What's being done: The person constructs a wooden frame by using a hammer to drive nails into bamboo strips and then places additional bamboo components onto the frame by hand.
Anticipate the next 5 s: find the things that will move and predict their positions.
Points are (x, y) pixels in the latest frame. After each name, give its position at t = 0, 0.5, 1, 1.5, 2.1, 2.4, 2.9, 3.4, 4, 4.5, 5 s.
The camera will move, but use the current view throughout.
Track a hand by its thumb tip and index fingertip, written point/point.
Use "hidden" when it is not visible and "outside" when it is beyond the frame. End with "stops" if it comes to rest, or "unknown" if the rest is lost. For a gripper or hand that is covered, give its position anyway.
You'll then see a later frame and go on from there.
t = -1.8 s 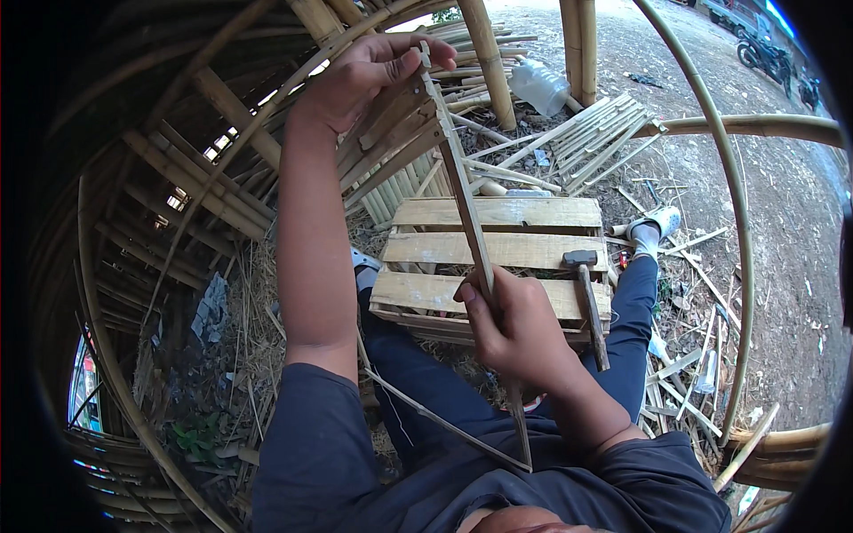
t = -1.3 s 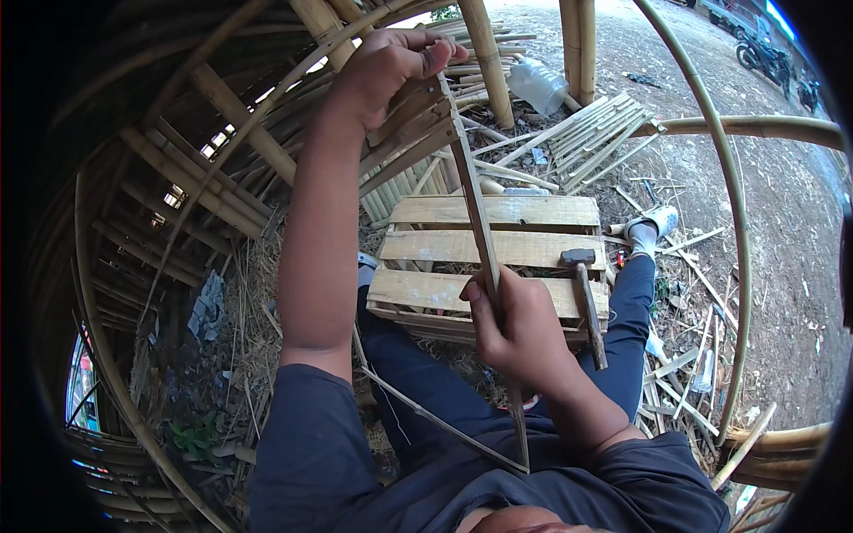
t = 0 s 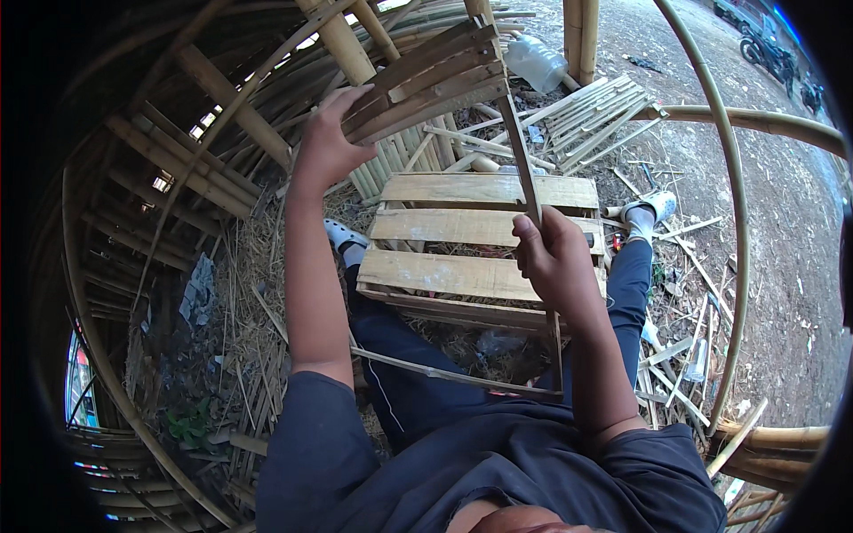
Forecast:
slatted bamboo frame: (429, 91) (399, 81) (234, 82) (177, 64) (279, 124) (392, 183) (436, 231) (440, 256) (455, 268) (448, 275) (438, 275)
left hand: (373, 143)/(372, 85) (343, 145)/(325, 75) (205, 180)/(151, 104) (188, 142)/(106, 95) (238, 78)/(190, 124) (332, 138)/(323, 170) (379, 211)/(385, 244) (392, 238)/(393, 267) (435, 261)/(415, 245) (470, 357)/(479, 364) (447, 317)/(444, 323)
right hand: (515, 219)/(523, 240) (517, 222)/(514, 251) (414, 197)/(447, 221) (432, 44)/(453, 56) (520, 224)/(545, 219) (505, 267)/(517, 243) (537, 261)/(535, 272) (526, 278)/(532, 294) (535, 285)/(553, 303) (503, 367)/(519, 365) (482, 301)/(476, 249)

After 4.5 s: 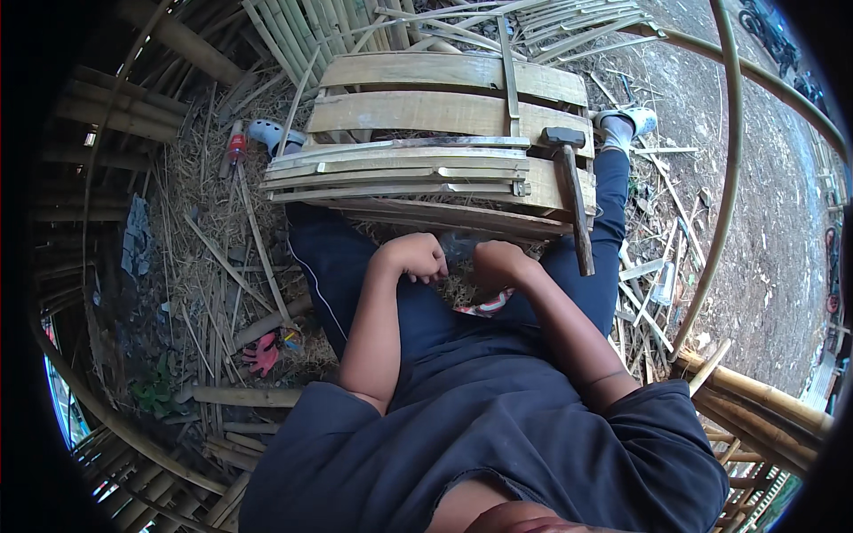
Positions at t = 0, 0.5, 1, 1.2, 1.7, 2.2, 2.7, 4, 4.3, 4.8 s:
slatted bamboo frame: (403, 169) (390, 170) (330, 73) (324, 55) (407, 135) (410, 158) (398, 157) (413, 164) stops
wooden crate: (440, 136) (428, 127) (408, 156) (408, 156) (430, 131) (441, 130) (431, 133) (445, 137) stops
left hand: (431, 267)/(442, 274) (402, 219)/(397, 226) (408, 211)/(410, 228) (409, 216)/(409, 231) (413, 221)/(411, 235) (424, 228)/(421, 241) (428, 229)/(424, 241) (432, 225)/(427, 233) (433, 228)/(430, 230) (449, 242)/(439, 244)
right hand: (470, 277)/(488, 274) (447, 200)/(440, 138) (417, 106)/(427, 43) (420, 93)/(429, 23) (460, 175)/(458, 123) (453, 199)/(467, 140) (475, 163)/(482, 140) (457, 262)/(464, 245) (451, 263)/(457, 248) (464, 280)/(464, 264)

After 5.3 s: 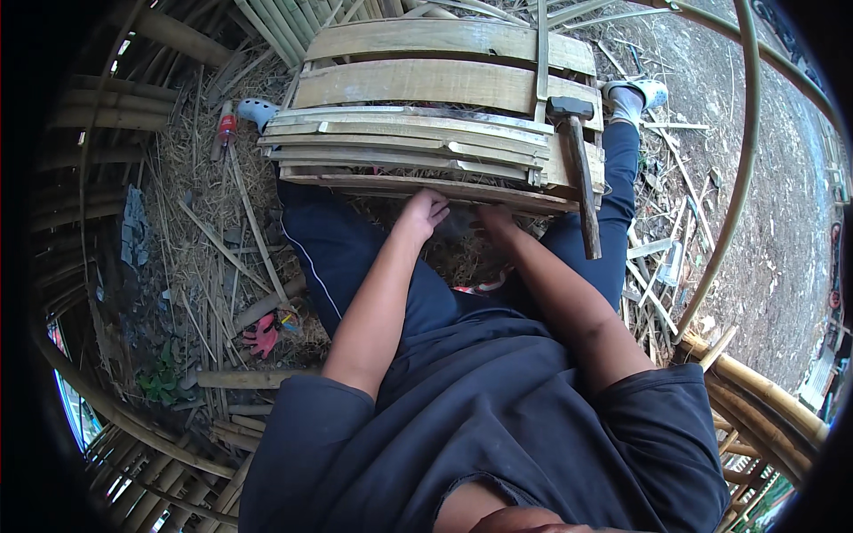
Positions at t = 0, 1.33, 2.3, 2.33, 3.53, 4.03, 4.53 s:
slatted bamboo frame: (407, 139) (411, 132) (380, 29) (381, 27) (405, 30) stops
left hand: (440, 195)/(440, 190) (441, 194)/(442, 184) (407, 203)/(401, 188) (413, 200)/(404, 183) (417, 173)/(404, 166) (414, 168)/(403, 166) (408, 167)/(401, 168)
right hand: (469, 206)/(470, 207) (458, 188)/(473, 127) (452, 77)/(474, 16) (457, 76)/(479, 16) (465, 74)/(480, 13) (462, 71)/(479, 10) (459, 60)/(477, 13)

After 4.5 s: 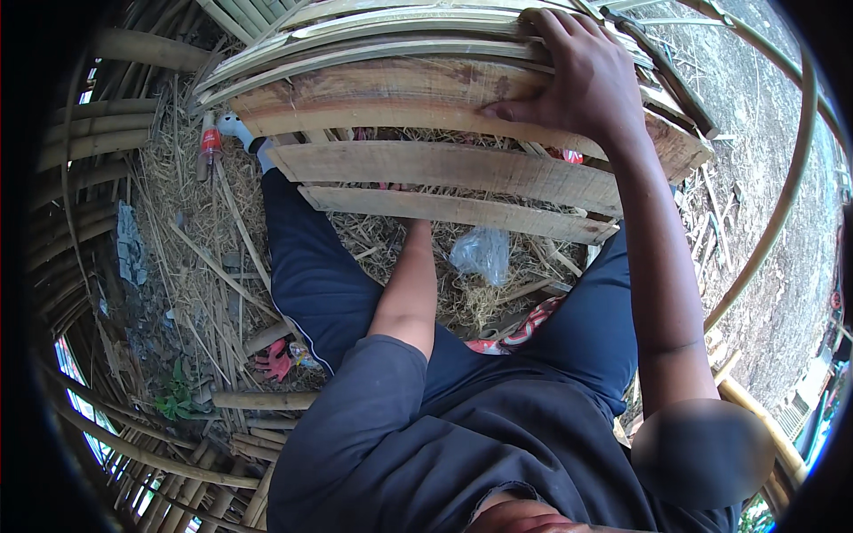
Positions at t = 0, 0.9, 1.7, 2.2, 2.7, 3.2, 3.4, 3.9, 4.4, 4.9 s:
wooden crate: (456, 141) (469, 123) (453, 118) (457, 125) (475, 139) (467, 141) (475, 144) (480, 144) (471, 145) (469, 153)
clear plastic bag: (481, 255) (481, 255) (481, 255) (481, 255) (481, 255) (481, 255) (481, 255) (481, 255) (506, 272) (474, 277)
left hand: (418, 181)/(410, 180) (482, 228)/(479, 227) (411, 215)/(414, 218) (412, 220)/(407, 218) (392, 227)/(392, 231) (386, 239)/(382, 236) (454, 237)/(449, 233) (445, 226)/(426, 226) (504, 268)/(504, 254) (435, 266)/(431, 264)
right hand: (498, 92)/(525, 24) (521, 46)/outside (524, 40)/outside (513, 44)/outside (520, 58)/outside (507, 57)/outside (514, 61)/outside (517, 66)/outside (509, 66)/outside (502, 74)/(530, 1)

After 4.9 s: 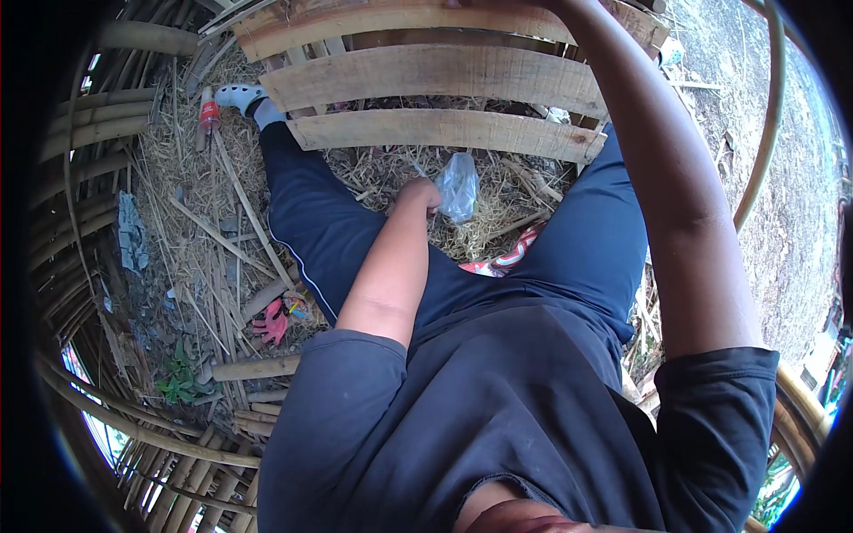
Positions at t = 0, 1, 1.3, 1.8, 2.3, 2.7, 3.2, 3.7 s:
slatted bamboo frame: hidden (395, 74) (403, 105) (388, 127) (388, 127) (388, 127) (388, 127) (393, 116)
small nail: hidden hidden hidden (436, 113) (479, 139) (464, 136) (468, 136) (471, 137)
left hand: (428, 208)/(425, 207) (459, 221)/(463, 215) (474, 239)/(476, 236) (436, 123)/(437, 95) (473, 135)/(471, 115) (462, 123)/(461, 118) stops
right hand: outside (455, 127)/(472, 47) (463, 154)/(469, 86) (479, 146)/(477, 110) (479, 144)/(479, 139) (536, 492)/(493, 485) outside (508, 108)/(518, 67)

